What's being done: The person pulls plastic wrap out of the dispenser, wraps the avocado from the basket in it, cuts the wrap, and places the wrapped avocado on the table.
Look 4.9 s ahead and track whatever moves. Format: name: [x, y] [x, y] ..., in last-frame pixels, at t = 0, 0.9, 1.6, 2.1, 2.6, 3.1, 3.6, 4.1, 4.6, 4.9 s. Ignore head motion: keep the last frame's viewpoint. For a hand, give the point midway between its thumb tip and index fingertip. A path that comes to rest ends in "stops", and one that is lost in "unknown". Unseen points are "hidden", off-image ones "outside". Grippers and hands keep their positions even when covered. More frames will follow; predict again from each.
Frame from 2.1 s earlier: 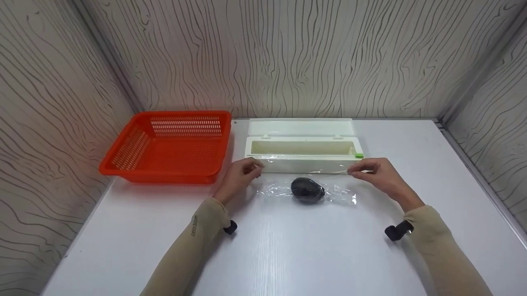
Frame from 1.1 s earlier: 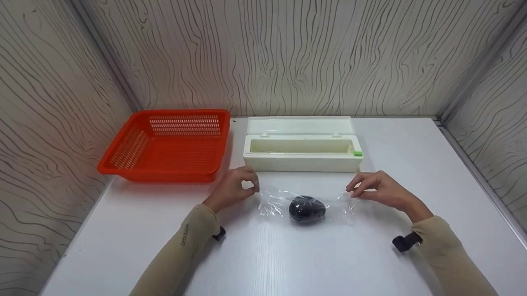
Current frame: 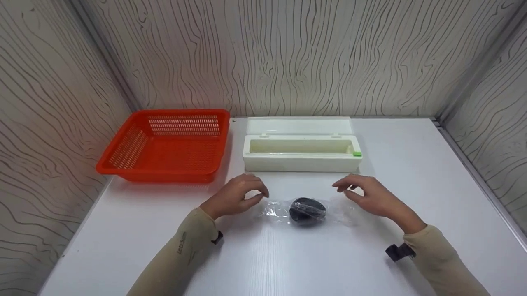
dark avocado: [307, 211] [306, 209] [304, 196] [304, 195] [305, 194] [305, 195] [305, 198] stops
clear plastic wrap sheet: [307, 210] [304, 210] [304, 196] [304, 195] [305, 194] [306, 195] [308, 202] [307, 205] [303, 207] [302, 207]
left hand: [272, 204] [299, 213] [310, 197] [308, 201] [308, 202] [307, 201] [302, 203] stops
right hand: [345, 198] [312, 214] [312, 202] [312, 201] [314, 202] [313, 201] [318, 195] [320, 196] [320, 200] [319, 204]

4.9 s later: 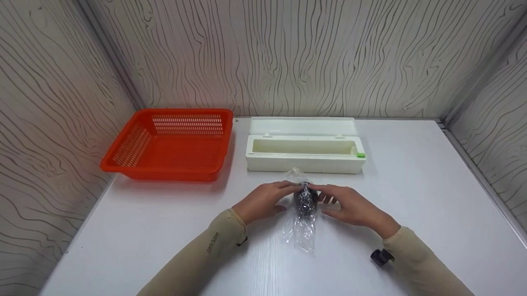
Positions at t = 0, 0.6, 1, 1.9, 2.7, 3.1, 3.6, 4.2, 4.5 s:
clear plastic wrap sheet: [305, 208] [303, 207] [303, 203] [305, 192] stops
left hand: [302, 205] [306, 205] [306, 202] [311, 199] [309, 197] [310, 198] [311, 206] [312, 209] [312, 204]
right hand: [321, 205] [315, 214] [312, 207] [314, 201] stops

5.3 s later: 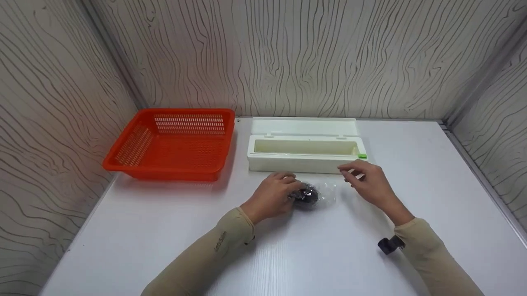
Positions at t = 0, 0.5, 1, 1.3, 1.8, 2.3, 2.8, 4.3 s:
right hand: [346, 178] [337, 195] [321, 207] [318, 205] [314, 201] [315, 198] [313, 194] [311, 196]

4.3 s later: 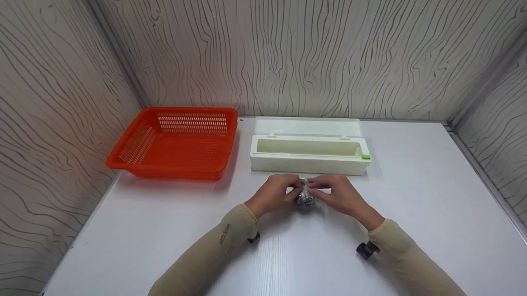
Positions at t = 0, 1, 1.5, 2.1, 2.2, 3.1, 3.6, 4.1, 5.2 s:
dark avocado: [306, 199] [304, 197] [305, 196] [304, 197] [304, 197] [303, 195] [302, 198] [304, 195] [345, 164]
clear plastic wrap sheet: [306, 197] [305, 195] [305, 195] [305, 195] [305, 196] [303, 195] [302, 198] [304, 195] [345, 164]
left hand: [309, 198] [310, 205] [312, 203] [312, 202] [311, 199] [284, 155] unknown
right hand: [313, 196] [313, 196] [314, 196] [313, 194] [313, 194] [300, 200] [300, 204] [304, 203] [345, 170]

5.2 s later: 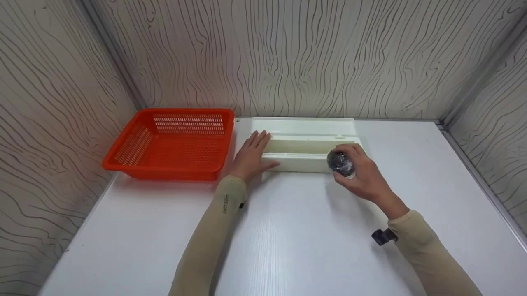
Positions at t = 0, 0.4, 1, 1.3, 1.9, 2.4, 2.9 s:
dark avocado: [340, 163] [369, 151] [399, 151] [402, 158] [403, 165] stops
clear plastic wrap sheet: [340, 163] [369, 151] [399, 151] [402, 158] [403, 165] stops
right hand: [341, 169] [369, 156] [400, 156] [404, 163] [404, 170] stops

